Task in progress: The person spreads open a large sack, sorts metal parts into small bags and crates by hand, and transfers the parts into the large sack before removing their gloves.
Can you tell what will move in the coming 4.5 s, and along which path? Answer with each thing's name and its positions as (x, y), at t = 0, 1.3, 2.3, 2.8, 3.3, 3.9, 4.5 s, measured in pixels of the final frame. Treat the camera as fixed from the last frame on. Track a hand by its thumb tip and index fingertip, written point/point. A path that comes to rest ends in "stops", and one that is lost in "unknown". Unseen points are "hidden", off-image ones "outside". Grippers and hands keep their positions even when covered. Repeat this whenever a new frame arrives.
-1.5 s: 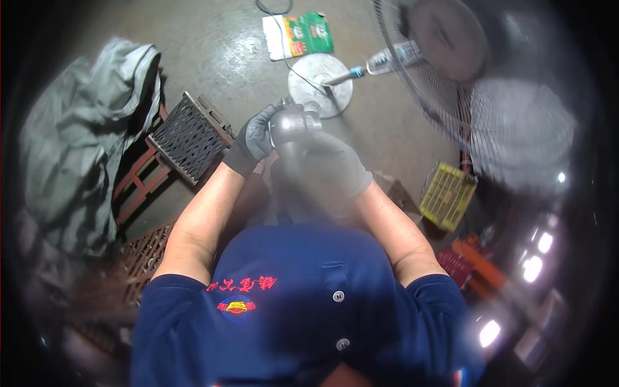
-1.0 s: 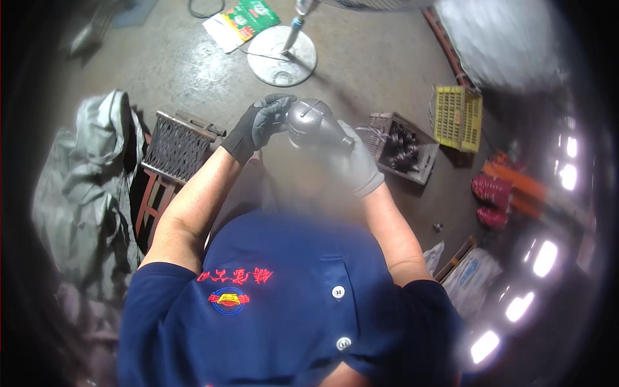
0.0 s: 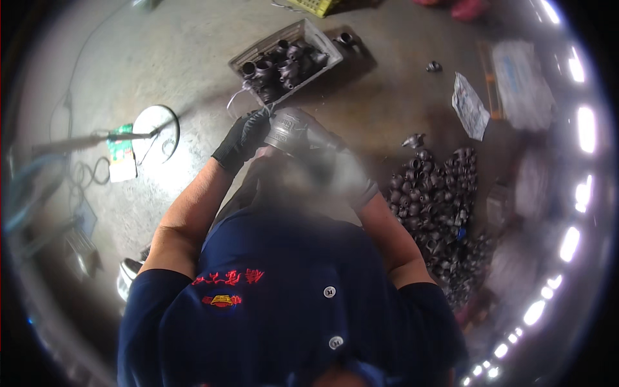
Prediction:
silver cast metal pipe fitting: (292, 133) (404, 69) (374, 69) (367, 66) (376, 66) (379, 66) (381, 66)
silver cast metal pipe fitting: (345, 40) (345, 40) (345, 40) (359, 41) (385, 49) (390, 49) (390, 58)
black work glove: (243, 138) (394, 63) (376, 78) (377, 74) (383, 75) (386, 77) (390, 73)
left hand: (271, 119)/(276, 120) (410, 51)/(409, 56) (373, 68)/(373, 70) (368, 65)/(369, 67) (376, 65)/(375, 69) (380, 66)/(378, 69) (387, 66)/(384, 68)
right hand: (328, 135)/(298, 140) (430, 70)/(419, 70) (363, 54)/(356, 47) (360, 37)/(359, 41) (387, 47)/(381, 50) (394, 48)/(389, 50) (395, 74)/(394, 74)

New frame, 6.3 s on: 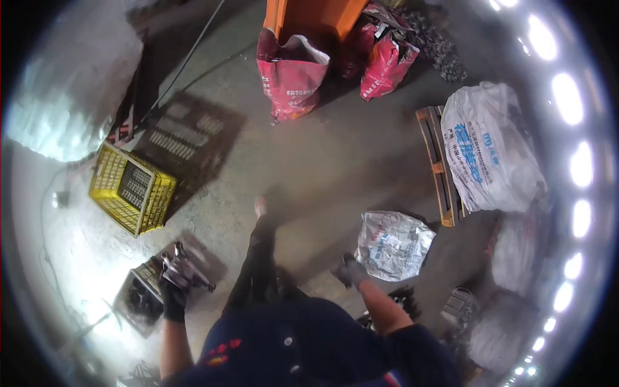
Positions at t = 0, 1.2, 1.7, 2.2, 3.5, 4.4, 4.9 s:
silver cast metal pipe fitting: (178, 274) (260, 96) (262, 106) (249, 122) hidden hidden hidden
silver cast metal pipe fitting: (189, 268) (271, 93) (274, 98) (261, 110) hidden hidden hidden
small red woven bag: (291, 77) (279, 72) (283, 66) (284, 78) (292, 58) (290, 82) (290, 68)
black work glove: (173, 295) (242, 105) (246, 113) (234, 132) (274, 70) (293, 121) (267, 100)
left hand: (167, 272)/(175, 266) (242, 79)/(251, 86) (246, 90)/(256, 101) (233, 111)/(244, 118) (283, 62)/(272, 52) (299, 104)/(299, 108) (275, 86)/(278, 89)
right hand: (338, 265)/(343, 269) (308, 70)/(306, 71) (273, 72)/(273, 65) (302, 65)/(302, 63) (322, 85)/(317, 83) (316, 92)/(325, 97) (330, 69)/(335, 79)

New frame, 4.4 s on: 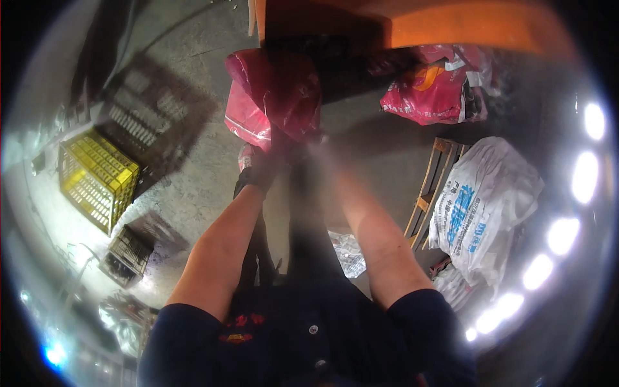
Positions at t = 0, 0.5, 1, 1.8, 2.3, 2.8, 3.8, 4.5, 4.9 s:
small red woven bag: (274, 100) (268, 106) (264, 99) (259, 89) stops
black work glove: (261, 169) (222, 171) (218, 147) (256, 179) (298, 220) (377, 239) (351, 228) (239, 321) (192, 315)
left hand: (277, 142)/(277, 142) (237, 140)/(244, 140) (234, 110)/(237, 120) (302, 150)/(313, 130) (335, 201)/(348, 184) (415, 259)/(422, 236) (357, 205)/(389, 189) (227, 303)/(229, 295) (189, 327)/(171, 325)
right hand: (305, 137)/(317, 140) (336, 125)/(339, 137) (316, 109)/(314, 116) (287, 132)/(289, 120) (302, 141)/(309, 138) (403, 186)/(393, 184) (393, 207)/(376, 194) (219, 338)/(207, 324) (159, 297)/(164, 297)

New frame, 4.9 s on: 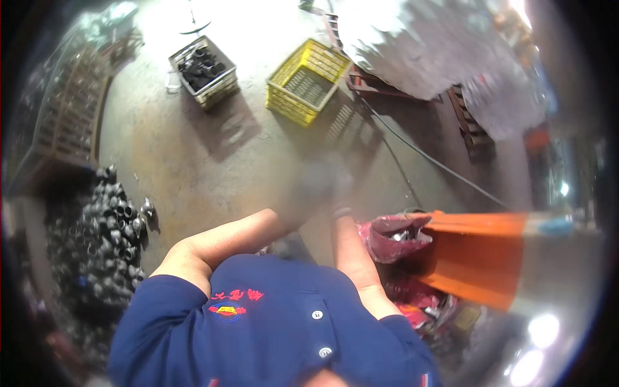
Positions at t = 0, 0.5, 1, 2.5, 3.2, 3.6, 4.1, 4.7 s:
gray plastic crate of metal fittings: (204, 72) (204, 72) (204, 72) (204, 72) (204, 72) (203, 76) (207, 90) (212, 125)
black work glove: (309, 192) (275, 131) (273, 138) (234, 110) (180, 136) (178, 169) (171, 161) (185, 80)
dark cast metal pipe fitting: hidden hidden hidden hidden (188, 60) (188, 60) (196, 75) (203, 111)
dark cast metal pipe fitting: hidden hidden hidden hidden hidden hidden (204, 69) (210, 98)
left hand: (327, 192)/(337, 173) (288, 121)/(288, 108) (73, 39)/(70, 40) unknown
right hand: (330, 161)/(323, 163) (286, 102)/(287, 110) (270, 102)/(271, 106) (223, 88)/(230, 90) (182, 99)/(187, 94) (215, 93)/(216, 92) (212, 119)/(213, 122) (223, 146)/(226, 149)

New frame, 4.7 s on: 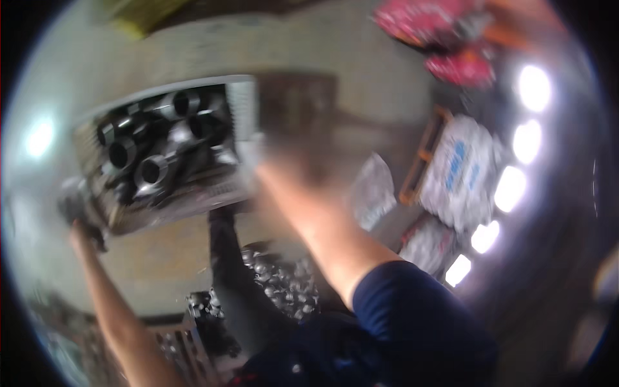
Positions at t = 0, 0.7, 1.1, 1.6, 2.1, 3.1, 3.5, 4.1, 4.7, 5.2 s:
gray plastic crate of metal fittings: (169, 153) (204, 143) (330, 114) (387, 128) (390, 122) (406, 118) (409, 119) (407, 119) (422, 117) (422, 117)
black work glove: (79, 211) (101, 200) (269, 116) (383, 96) (403, 85) (420, 87) (421, 90) (418, 92) (448, 132) (476, 172)
dark cast metal pipe fitting: (155, 174) (192, 167) (341, 127) (398, 134) (399, 126) (416, 121) (416, 124) (413, 125) (480, 162) (495, 188)
dark cast metal pipe fitting: (122, 155) (176, 139) (338, 102) (404, 113) (410, 109) (428, 108) (433, 110) stops
left hand: (88, 201)/(92, 200) (96, 189)/(80, 174) (269, 106)/(270, 108) (388, 91)/(381, 81) (404, 88)/(403, 79) (419, 89)/(420, 83) (419, 93)/(422, 88) (415, 95)/(420, 88) (448, 137)/(449, 130) (474, 171)/(477, 171)
right hand: (237, 146)/(241, 142) (291, 136)/(295, 131) (369, 148)/(373, 148) (386, 170)/(387, 172) (380, 169)/(382, 171) (408, 160)/(406, 163) (420, 134)/(421, 130) (413, 128)/(410, 126) (476, 167)/(474, 162) (492, 192)/(494, 190)

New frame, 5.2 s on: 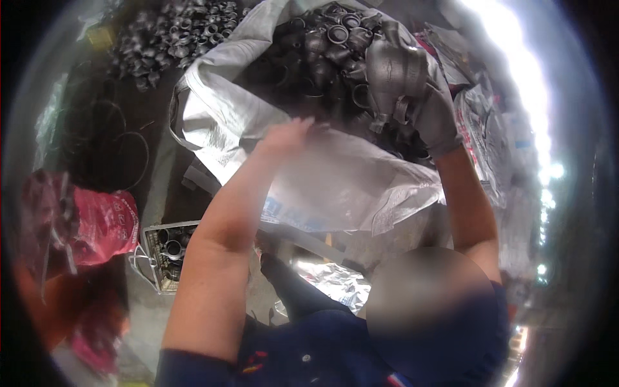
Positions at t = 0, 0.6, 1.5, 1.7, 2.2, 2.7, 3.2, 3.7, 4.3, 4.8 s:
black work glove: (314, 129) (310, 232) (238, 317) (236, 318) (230, 309) (232, 305) (237, 314) (231, 322) (236, 317) (230, 305)
dark cast metal pipe fitting: (173, 249) (173, 249) (180, 245) (183, 248) (171, 224) hidden hidden hidden hidden hidden
dark cast metal pipe fitting: (210, 230) (210, 230) (210, 230) (210, 230) (210, 230) (210, 230) (210, 230) (220, 225) (223, 240) (181, 262)
left hand: (303, 150)/(314, 122) (287, 240)/(288, 230) (242, 320)/(235, 317) (238, 318)/(233, 317) (238, 315)/(230, 310) (240, 312)/(232, 307) (242, 317)/(234, 314) (235, 324)/(228, 320) (241, 321)/(233, 316) (238, 312)/(230, 307)
right hand: (410, 94)/(405, 83) (320, 134)/(313, 139) (183, 238)/(177, 230) (181, 236)/(179, 232) (173, 186)/(170, 190) (389, 139)/(387, 130) (221, 260)/(212, 249) (229, 241)/(224, 234) (229, 256)/(229, 250) (204, 257)/(202, 249)

